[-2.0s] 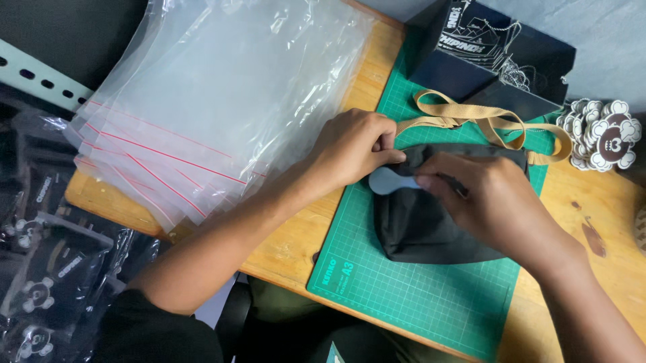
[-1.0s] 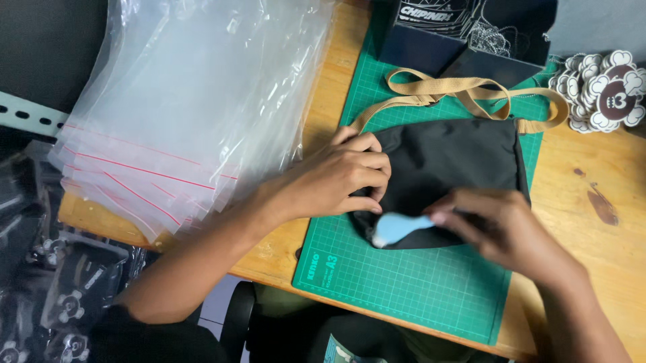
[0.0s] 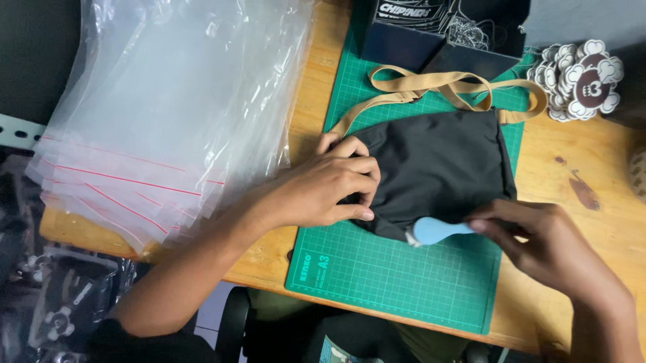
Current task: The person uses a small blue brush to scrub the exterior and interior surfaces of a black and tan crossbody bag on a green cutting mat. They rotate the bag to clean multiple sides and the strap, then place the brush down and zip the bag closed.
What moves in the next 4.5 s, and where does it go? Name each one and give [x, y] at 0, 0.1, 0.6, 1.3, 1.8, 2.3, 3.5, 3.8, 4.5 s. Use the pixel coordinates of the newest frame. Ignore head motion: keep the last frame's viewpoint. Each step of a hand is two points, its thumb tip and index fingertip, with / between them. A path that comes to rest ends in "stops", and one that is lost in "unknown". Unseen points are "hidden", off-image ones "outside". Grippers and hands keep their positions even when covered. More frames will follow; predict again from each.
small blue brush: [454, 229] [466, 224] [452, 246] [581, 223] [552, 225] [489, 207] [480, 187] [492, 174] [527, 157]
black and tan crossbody bag: [429, 171] [427, 171] [431, 174] [424, 184] [411, 178] [403, 176] [401, 186] [404, 188] [394, 184]
left hand: [372, 222]/[354, 208] [373, 222]/[355, 208] [381, 242]/[359, 227] [362, 243]/[387, 221] [482, 226]/[470, 222] [451, 214]/[444, 210] [411, 187]/[401, 182] [414, 187]/[403, 182] [398, 177]/[390, 176]
right hand: [477, 228]/[474, 231] [493, 226]/[489, 227] [478, 258]/[471, 250] [606, 240]/[596, 243] [570, 240]/[565, 239] [507, 216]/[504, 209] [497, 190]/[494, 185] [510, 180]/[505, 176] [549, 166]/[547, 163]

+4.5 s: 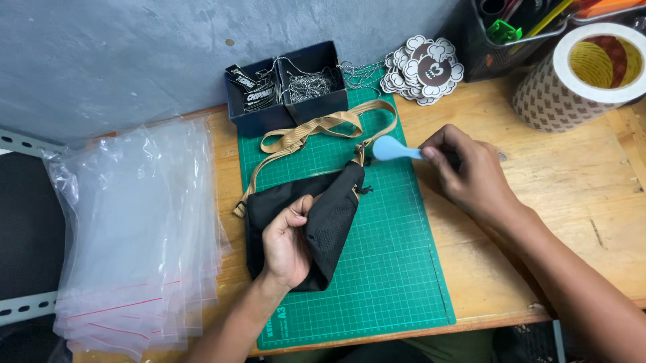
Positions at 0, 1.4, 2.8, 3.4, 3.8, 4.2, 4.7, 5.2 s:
small blue brush: [408, 152] [439, 143] [399, 129] [352, 160] [339, 127] [306, 142] [280, 146] [280, 146]
black and tan crossbody bag: [305, 226] [318, 228] [326, 233] [326, 252] [325, 257] [323, 268] [304, 266] [310, 280]
left hand: [304, 219]/[301, 221] [397, 284]/[383, 260] [263, 209]/[253, 201] [273, 230]/[257, 225] [271, 234]/[255, 232] [276, 252]/[262, 246] [265, 234]/[257, 216] [244, 217]/[245, 178]
right hand: [428, 152]/[426, 149] [464, 138]/[464, 151] [410, 137]/[406, 123] [368, 158]/[360, 152] [352, 129]/[349, 123] [316, 137]/[314, 133] [270, 268]/[247, 183] [352, 198]/[334, 205]

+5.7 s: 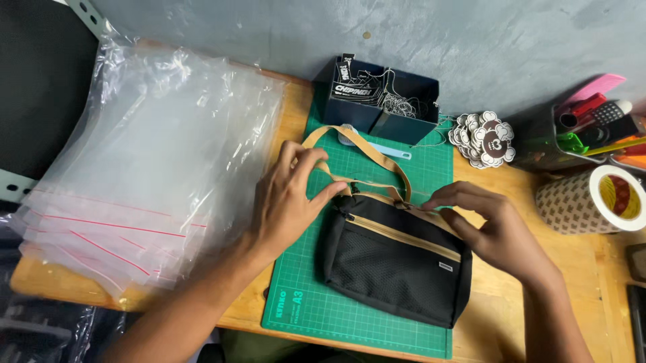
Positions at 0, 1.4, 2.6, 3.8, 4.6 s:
black and tan crossbody bag: [399, 258] [393, 266] [377, 265] [379, 270] [388, 269]
left hand: [345, 184]/[325, 163] [347, 221]/[344, 200] [349, 220]/[358, 205] [349, 217]/[354, 222] [351, 223]/[360, 219]
right hand: [441, 211]/[425, 212] [357, 219]/[365, 201] [391, 196]/[396, 184] [417, 162]/[418, 170] [432, 151]/[430, 144]

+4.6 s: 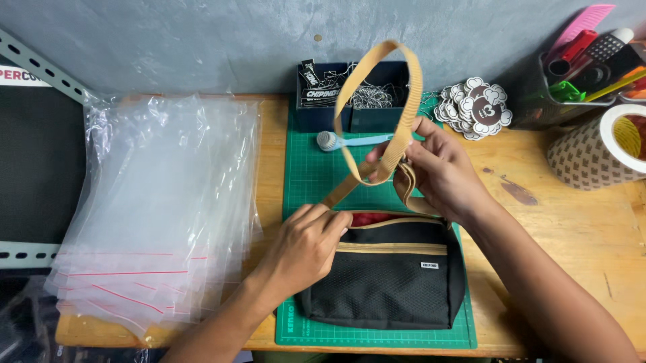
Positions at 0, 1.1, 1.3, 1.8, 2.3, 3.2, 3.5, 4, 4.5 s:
black and tan crossbody bag: [382, 270] [374, 259] [374, 260] [368, 257] [361, 245] [367, 251] [375, 261] [367, 246] [367, 245]
left hand: [340, 230]/[348, 224] [342, 210]/[341, 213] [347, 211]/[348, 212] [336, 201]/[340, 201] [330, 195]/[329, 194] [339, 196]/[336, 192] [335, 200]/[330, 205] [335, 200]/[330, 194] [335, 192]/[329, 191]
right hand: [400, 142]/[398, 136] [369, 197]/[371, 214] [363, 212]/[372, 225] [364, 218]/[361, 208] [410, 193]/[398, 177] [396, 206]/[390, 197] [410, 210]/[402, 210] [415, 202]/[410, 186] [413, 202]/[411, 200]

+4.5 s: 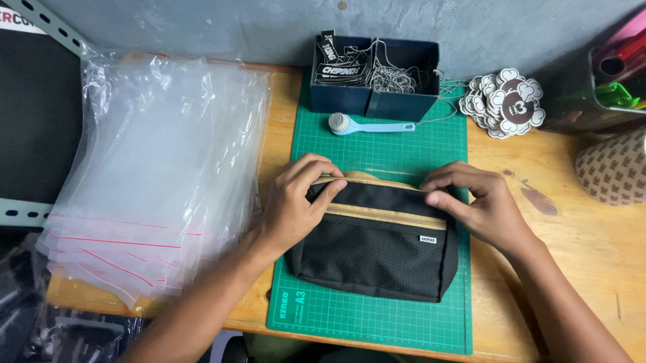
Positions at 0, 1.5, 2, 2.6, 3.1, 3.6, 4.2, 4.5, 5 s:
black and tan crossbody bag: [372, 239] [371, 255] [368, 262] [364, 267] [366, 270] [375, 275] [370, 279] [376, 277] [380, 258]
left hand: [344, 179]/[338, 178] [342, 207]/[345, 182] [339, 219]/[336, 186] [343, 223]/[344, 205] [326, 195]/[338, 180] [346, 250]/[356, 212] [350, 239]/[346, 223] [349, 243]/[364, 211] [342, 221]/[334, 220]
right hand: [427, 198]/[425, 195] [406, 223]/[413, 223] [408, 232]/[413, 231] [407, 248]/[414, 246] [413, 263]/[412, 258] [420, 252]/[422, 247] [415, 257]/[421, 257] [424, 249]/[427, 246] [423, 211]/[418, 208]

